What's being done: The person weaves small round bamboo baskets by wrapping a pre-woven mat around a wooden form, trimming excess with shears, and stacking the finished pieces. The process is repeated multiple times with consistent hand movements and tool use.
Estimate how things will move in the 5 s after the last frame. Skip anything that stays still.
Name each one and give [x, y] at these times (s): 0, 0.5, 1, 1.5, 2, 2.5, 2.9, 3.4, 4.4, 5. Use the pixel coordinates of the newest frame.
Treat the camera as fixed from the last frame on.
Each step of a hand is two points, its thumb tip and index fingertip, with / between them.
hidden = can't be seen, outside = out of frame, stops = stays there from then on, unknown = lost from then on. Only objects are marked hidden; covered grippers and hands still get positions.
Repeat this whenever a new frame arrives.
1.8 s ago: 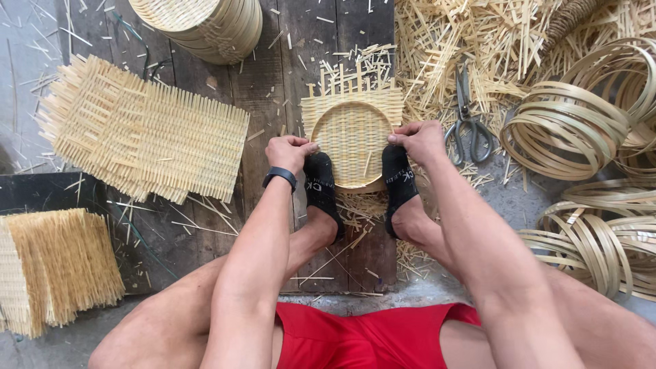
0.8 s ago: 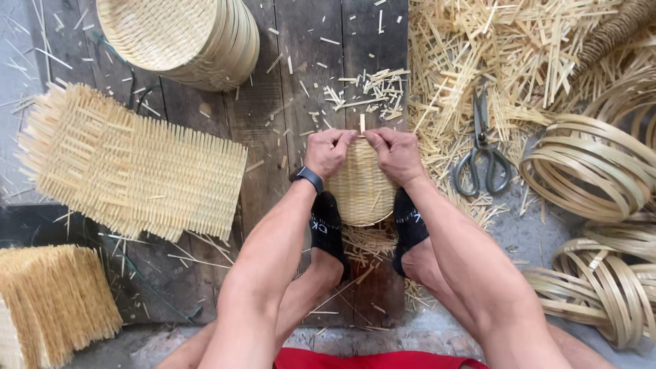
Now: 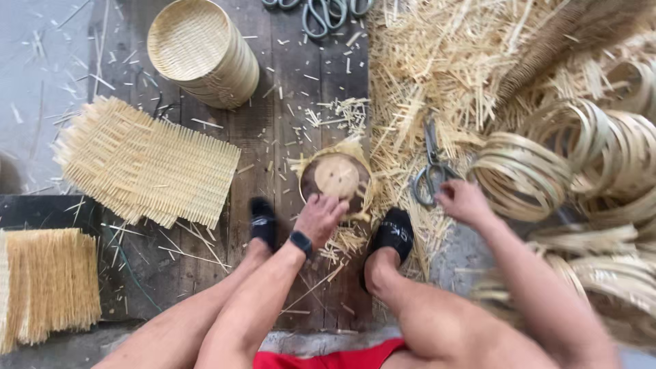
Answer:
round wooden form: [335, 179] [338, 184] [338, 186] [338, 187] [337, 189] [332, 188] [330, 185] [334, 187] [335, 190] [335, 194]
large metal shears: [433, 166] [433, 180] [401, 192] [392, 185] [390, 178] [386, 175] stops
left hand: [335, 210]/[346, 201] [359, 199]/[337, 162] [356, 206]/[333, 163] [353, 206]/[337, 166] [346, 213]/[343, 168] [354, 205]/[329, 162] [353, 203]/[339, 163] [345, 215]/[355, 177] [350, 211]/[333, 167] [333, 225]/[348, 178]
right hand: [432, 196]/[440, 187] [420, 199]/[425, 192] [391, 204]/[411, 200] [408, 191]/[419, 187] [405, 183]/[418, 179] [399, 187]/[411, 174] [397, 186]/[411, 176] [391, 184]/[407, 171] [398, 182]/[411, 175] [397, 185]/[408, 174]

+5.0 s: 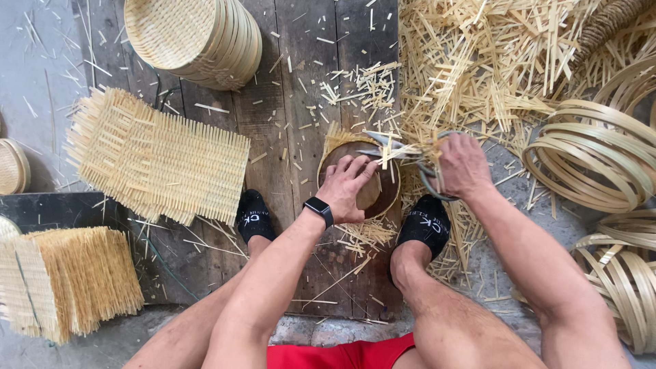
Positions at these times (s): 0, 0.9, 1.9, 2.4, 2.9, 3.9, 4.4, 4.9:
bamboo rim hoop: [359, 180] [360, 181] [361, 184] [362, 190] stops
round wooden form: [360, 180] [361, 181] [362, 184] [362, 191] stops
large metal shears: [414, 154] [419, 158] [408, 159] [407, 161] [406, 160] [471, 132] stops
left hand: [358, 215]/[374, 162] [382, 198]/[360, 153] [375, 208]/[379, 164] [359, 221]/[389, 186] [374, 217]/[383, 173] [368, 156]/[361, 152] [331, 185]/[321, 183] [331, 189]/[329, 194]
right hand: [432, 164]/[447, 150] [428, 173]/[453, 159] [431, 165]/[443, 155] [432, 171]/[443, 158] [426, 172]/[443, 161] [396, 181]/[400, 183] [470, 147]/[478, 143] [471, 156]/[478, 146]

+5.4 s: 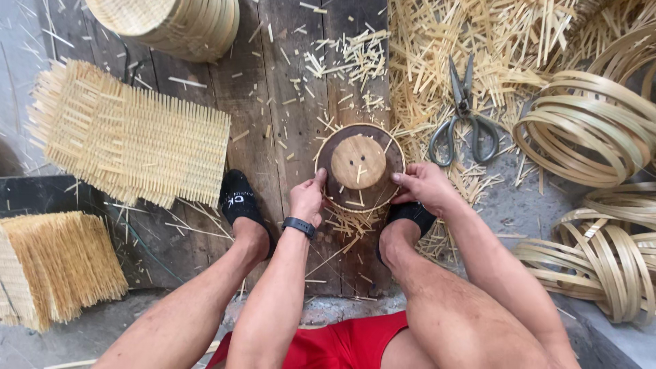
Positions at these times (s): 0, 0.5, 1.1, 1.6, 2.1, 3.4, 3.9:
bamboo rim hoop: [360, 167] [358, 159] [370, 139] [317, 140] outside outside outside
woven bamboo mat: hidden hidden [369, 132] [319, 137] outside outside outside
round wooden form: [359, 165] [359, 158] [382, 150] [415, 175] [352, 158] [339, 147] hidden
woven bamboo mat: [175, 150] [175, 150] [175, 150] [175, 150] [175, 150] [159, 146] [337, 150]
left hand: [323, 170]/[329, 178] [340, 183]/[343, 181] [345, 152]/[347, 134] [340, 161]/[326, 147] [234, 76]/[248, 56] [204, 150]/[194, 136] [345, 207]/[350, 185]
right hand: [391, 173]/[386, 177] [391, 166]/[394, 169] [378, 169]/[390, 147] [448, 173]/[427, 165] [388, 155]/[377, 163] [384, 165]/[376, 173] [377, 149]/[378, 144]

